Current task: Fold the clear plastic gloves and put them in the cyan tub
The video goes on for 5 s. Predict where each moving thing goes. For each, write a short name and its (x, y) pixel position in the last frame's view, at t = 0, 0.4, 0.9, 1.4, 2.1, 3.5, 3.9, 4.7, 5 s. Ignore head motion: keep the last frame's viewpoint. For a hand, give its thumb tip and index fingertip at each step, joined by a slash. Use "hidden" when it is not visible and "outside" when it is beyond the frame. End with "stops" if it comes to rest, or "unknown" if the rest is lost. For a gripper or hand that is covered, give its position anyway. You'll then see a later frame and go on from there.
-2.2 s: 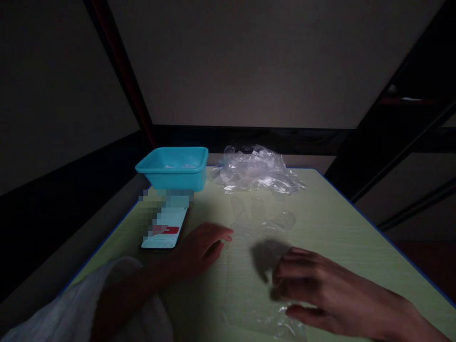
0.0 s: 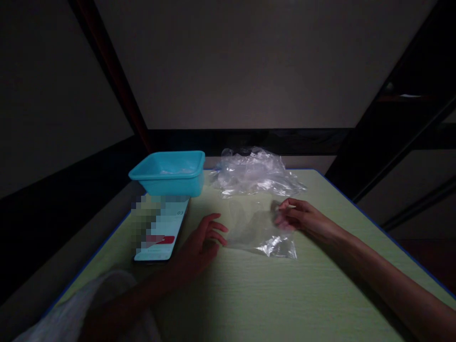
clear plastic glove: (256, 229) (256, 230) (257, 233) (255, 240) stops
left hand: (215, 245)/(221, 220) (217, 246)/(223, 223) (219, 254)/(229, 233) (217, 264)/(232, 242) (220, 262)/(232, 244) (244, 331)/(259, 269) (244, 330)/(259, 266) (208, 254)/(219, 224) (212, 259)/(225, 231)
right hand: (277, 209)/(282, 209) (274, 216)/(279, 203) (282, 216)/(281, 209) (293, 253)/(288, 233) (289, 251)/(289, 231) (281, 312)/(257, 255) (287, 254)/(271, 224) (268, 224)/(265, 210) (269, 221)/(267, 208)

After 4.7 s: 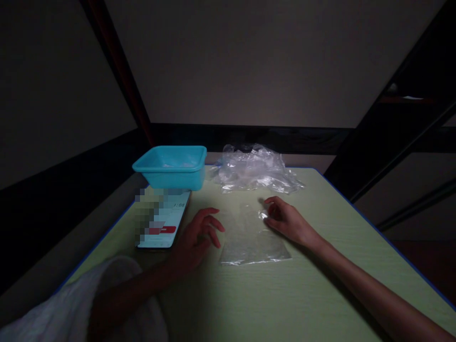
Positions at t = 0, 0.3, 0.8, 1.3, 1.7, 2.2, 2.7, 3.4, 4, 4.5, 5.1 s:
clear plastic glove: (251, 235) (250, 235) (251, 233) (251, 232) (251, 234) (251, 234) (251, 234) (251, 233) (252, 232) (255, 231) (266, 274)
left hand: (208, 243)/(219, 216) (212, 249)/(224, 223) (211, 248)/(225, 224) (214, 252)/(231, 240) (239, 303)/(249, 253) unknown
right hand: (266, 219)/(263, 205) (267, 215)/(266, 203) (270, 212)/(270, 202) (272, 218)/(262, 211) (253, 255)/(240, 228) (251, 261)/(241, 231) (257, 274)/(245, 231) (287, 257)/(275, 261) (281, 241)/(276, 247) (289, 232)/(281, 238) (303, 241)/(304, 251)

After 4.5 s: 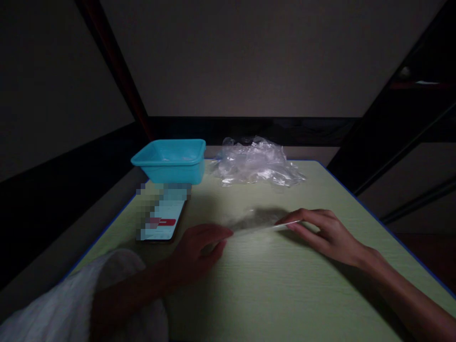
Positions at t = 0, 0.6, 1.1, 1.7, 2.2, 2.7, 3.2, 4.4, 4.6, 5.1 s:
clear plastic glove: (254, 223) (263, 264) (245, 253) (240, 253) (247, 248) (238, 246) (242, 254) (244, 249) (243, 248) (243, 245)
left hand: (222, 238)/(232, 239) (210, 225)/(209, 236) (222, 217)/(216, 221) (221, 214)/(215, 218) (223, 240)/(218, 209) (216, 219)/(208, 195) (224, 234)/(232, 223) (224, 234)/(229, 213) (221, 229)/(226, 212) (222, 251)/(236, 254)
right hand: (289, 224)/(280, 230) (301, 232)/(303, 242) (266, 225)/(262, 208) (265, 229)/(261, 231) (271, 227)/(266, 226) (279, 258)/(269, 257) (264, 243)/(250, 227) (260, 268)/(248, 219) (267, 263)/(251, 228) (274, 276)/(287, 286)

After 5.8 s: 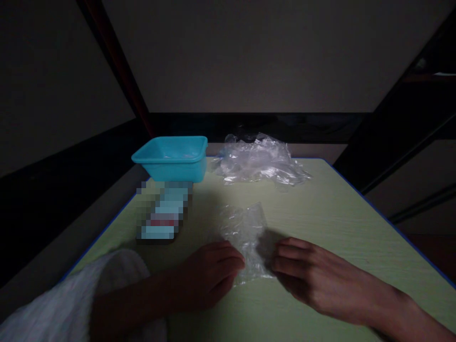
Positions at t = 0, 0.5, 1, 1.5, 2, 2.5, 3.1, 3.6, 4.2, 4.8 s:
clear plastic glove: (244, 244) (243, 244) (242, 241) (244, 243) (243, 243) (246, 241) (244, 239) (244, 241) (243, 239) (247, 222)
left hand: (235, 268)/(247, 275) (236, 269)/(247, 276) (241, 288)/(249, 276) (239, 275)/(251, 268) (242, 280)/(251, 268) (245, 280)/(250, 270) (233, 261)/(250, 263) (226, 239)/(233, 240) (215, 228)/(218, 226) (213, 218)/(218, 215)
right hand: (274, 279)/(286, 288) (274, 282)/(282, 288) (277, 279)/(286, 286) (281, 275)/(284, 282) (273, 279)/(283, 287) (281, 268)/(284, 279) (270, 279)/(253, 255) (270, 266)/(251, 256) (274, 262)/(257, 259) (262, 216)/(275, 232)

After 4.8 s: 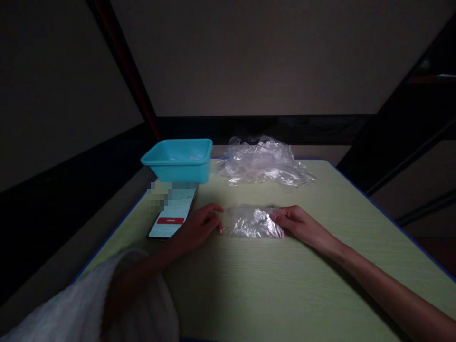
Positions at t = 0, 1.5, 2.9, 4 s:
left hand: (220, 218)/(225, 215) (223, 222)/(222, 205) (223, 210)/(227, 193) (271, 270)/(266, 224)
right hand: (268, 216)/(281, 231) (275, 219)/(267, 208) (264, 234)/(255, 209) (262, 252)/(253, 214)

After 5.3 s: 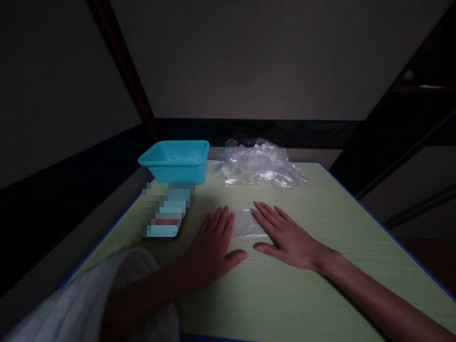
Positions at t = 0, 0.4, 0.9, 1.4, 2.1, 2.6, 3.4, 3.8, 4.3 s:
clear plastic glove: (246, 223) (247, 223) (247, 221) (244, 227) (242, 226) (242, 227) (243, 232) (245, 235) (246, 236)
left hand: (245, 255)/(237, 217) (234, 242)/(245, 218) (221, 228)/(236, 210) (214, 211)/(224, 201) (232, 279)/(247, 262) (232, 263)/(242, 247) (233, 262)/(240, 239) (229, 252)/(239, 246) (231, 250)/(239, 248)
right hand: (255, 249)/(249, 212) (278, 210)/(265, 198) (283, 214)/(269, 202) (278, 228)/(263, 224) (273, 242)/(256, 247) (268, 255)/(261, 255) (256, 260)/(248, 259) (251, 271)/(243, 269) (258, 252)/(251, 249)

